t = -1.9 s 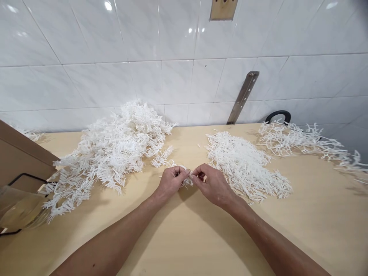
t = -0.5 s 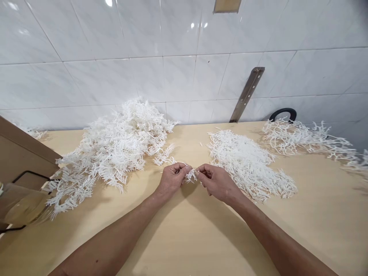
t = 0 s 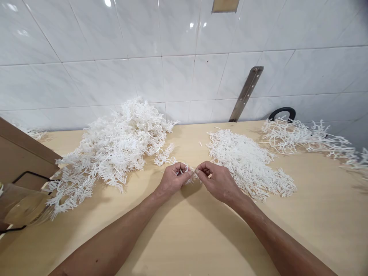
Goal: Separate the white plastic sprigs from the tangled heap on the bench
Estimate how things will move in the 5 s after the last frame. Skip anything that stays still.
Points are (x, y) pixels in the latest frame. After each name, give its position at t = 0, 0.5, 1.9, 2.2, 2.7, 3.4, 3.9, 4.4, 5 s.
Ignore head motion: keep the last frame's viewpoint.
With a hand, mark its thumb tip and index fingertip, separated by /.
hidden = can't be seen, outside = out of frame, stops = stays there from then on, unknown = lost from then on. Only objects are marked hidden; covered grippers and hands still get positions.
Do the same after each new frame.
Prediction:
white plastic branched stem: (190, 175) (194, 175) (192, 173) (188, 172) (187, 168) stops
right hand: (198, 171)/(197, 174) (199, 170)/(195, 174) (201, 174)/(200, 178) (199, 173)/(199, 176) (232, 151)/(234, 148) (195, 170)/(192, 174) (196, 177)/(196, 176) (196, 174)/(196, 175) (203, 163)/(205, 167)

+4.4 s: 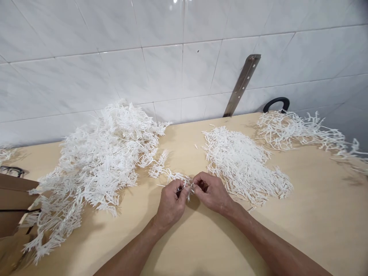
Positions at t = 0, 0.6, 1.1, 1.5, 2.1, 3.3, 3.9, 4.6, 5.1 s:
left hand: (189, 187)/(187, 195) (187, 183)/(184, 194) (184, 181)/(183, 188) (185, 182)/(185, 189) (185, 182)/(186, 191) (185, 186)/(182, 195) (184, 181)/(185, 188) stops
right hand: (195, 187)/(195, 188) (201, 173)/(204, 176) (191, 181)/(188, 183) (188, 184)/(186, 186) (188, 184)/(188, 188) (197, 181)/(197, 185) (192, 182)/(190, 185) (189, 188)/(189, 192) (188, 186)/(188, 190)

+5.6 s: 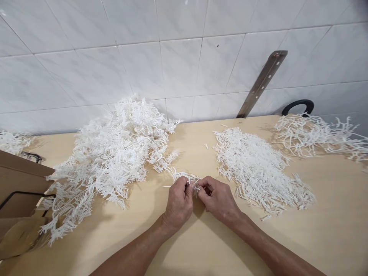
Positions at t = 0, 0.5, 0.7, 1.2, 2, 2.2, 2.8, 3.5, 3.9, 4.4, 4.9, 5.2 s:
small white plastic sprig: hidden hidden hidden hidden hidden (201, 189) (212, 205) stops
left hand: (192, 184)/(187, 194) (198, 185)/(192, 196) (197, 182)/(192, 192) (195, 180)/(193, 190) (196, 179)/(193, 189) (196, 179)/(193, 189) (197, 179)/(193, 189) (197, 180)/(195, 191) (198, 181)/(196, 189) (196, 180)/(193, 188) (197, 181)/(191, 191) (197, 182)/(192, 192)
right hand: (200, 188)/(198, 190) (209, 178)/(210, 183) (238, 163)/(238, 162) (198, 187)/(195, 191) (198, 186)/(199, 192) (200, 187)/(199, 191) (229, 162)/(221, 169) (200, 186)/(199, 194) (201, 185)/(199, 191) (198, 186)/(199, 190) (202, 193)/(201, 198) (201, 195)/(202, 198)

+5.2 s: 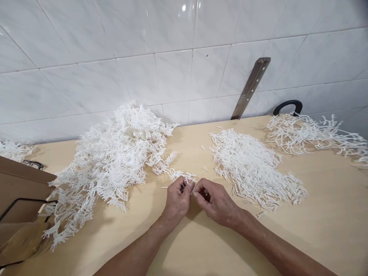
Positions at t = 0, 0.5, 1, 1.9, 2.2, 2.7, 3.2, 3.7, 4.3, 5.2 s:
white plastic branched stem: (184, 178) (181, 175) (184, 175) (185, 176) (184, 176) (183, 175) (183, 176) (185, 178) (197, 191) (209, 205)
white plastic strand with sprig tufts: (164, 164) (164, 164) (164, 164) (164, 164) (164, 164) (164, 164) (164, 164) (164, 164) (173, 171) (173, 167)
left hand: (194, 181)/(190, 192) (190, 178)/(186, 187) (193, 177)/(187, 188) (195, 180)/(190, 190) (195, 181)/(191, 190) (193, 180)/(188, 189) (188, 177)/(190, 191) (182, 179)/(182, 197) (217, 217)/(206, 225) (169, 162)/(171, 176)
right hand: (198, 194)/(199, 197) (193, 221)/(197, 223) (210, 178)/(209, 181) (196, 186)/(196, 189) (197, 187)/(198, 189) (195, 204)/(195, 204) (226, 169)/(224, 169) (212, 176)/(207, 173) (203, 181)/(198, 178) (202, 183)/(205, 192)

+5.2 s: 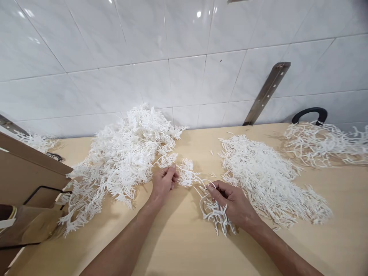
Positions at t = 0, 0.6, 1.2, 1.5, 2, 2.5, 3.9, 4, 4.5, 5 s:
white plastic branched stem: (216, 212) (211, 213) (199, 221) (193, 227) (185, 221) (182, 223) (183, 234) (184, 234) (179, 241) (167, 238)
white plastic strand with sprig tufts: (181, 169) (178, 162) stops
left hand: (177, 164)/(177, 178) (190, 176)/(186, 175) (197, 179)/(191, 181) (190, 177)/(187, 174) (196, 185)/(193, 175) (197, 192)/(195, 173) (196, 176)/(196, 181) (194, 174)/(197, 180) (194, 175)/(192, 180) (191, 175)/(190, 180)
right hand: (209, 188)/(211, 198) (208, 192)/(201, 189) (195, 215)/(189, 214) (198, 211)/(188, 200) (201, 185)/(198, 184) (200, 176)/(200, 182) (202, 173)/(201, 178) (200, 176)/(197, 180) (183, 237)/(194, 234) (180, 272)/(185, 273)

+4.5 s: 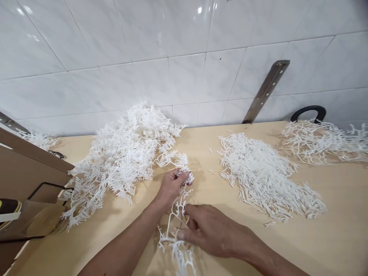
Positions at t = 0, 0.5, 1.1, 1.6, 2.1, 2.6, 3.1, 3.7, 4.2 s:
white plastic branched stem: (177, 234) (165, 232) (315, 157) stops
white plastic strand with sprig tufts: (173, 159) (173, 159) (173, 159) (173, 159) (184, 165) (186, 168) (186, 172) (178, 188) (175, 193)
left hand: (192, 172)/(190, 177) (189, 172)/(188, 177) (192, 172)/(190, 174) (197, 177)/(193, 180) (195, 187)/(198, 190) (184, 166)/(188, 175) (160, 155)/(164, 154) (177, 164)/(175, 167) (184, 170)/(184, 174)
right hand: (181, 230)/(191, 228) (179, 263)/(182, 263) (310, 137)/(302, 145) (211, 171)/(209, 170) (198, 172)/(203, 180) (205, 174)/(207, 182) (209, 180)/(214, 189) (204, 176)/(202, 179) (170, 147)/(177, 151)

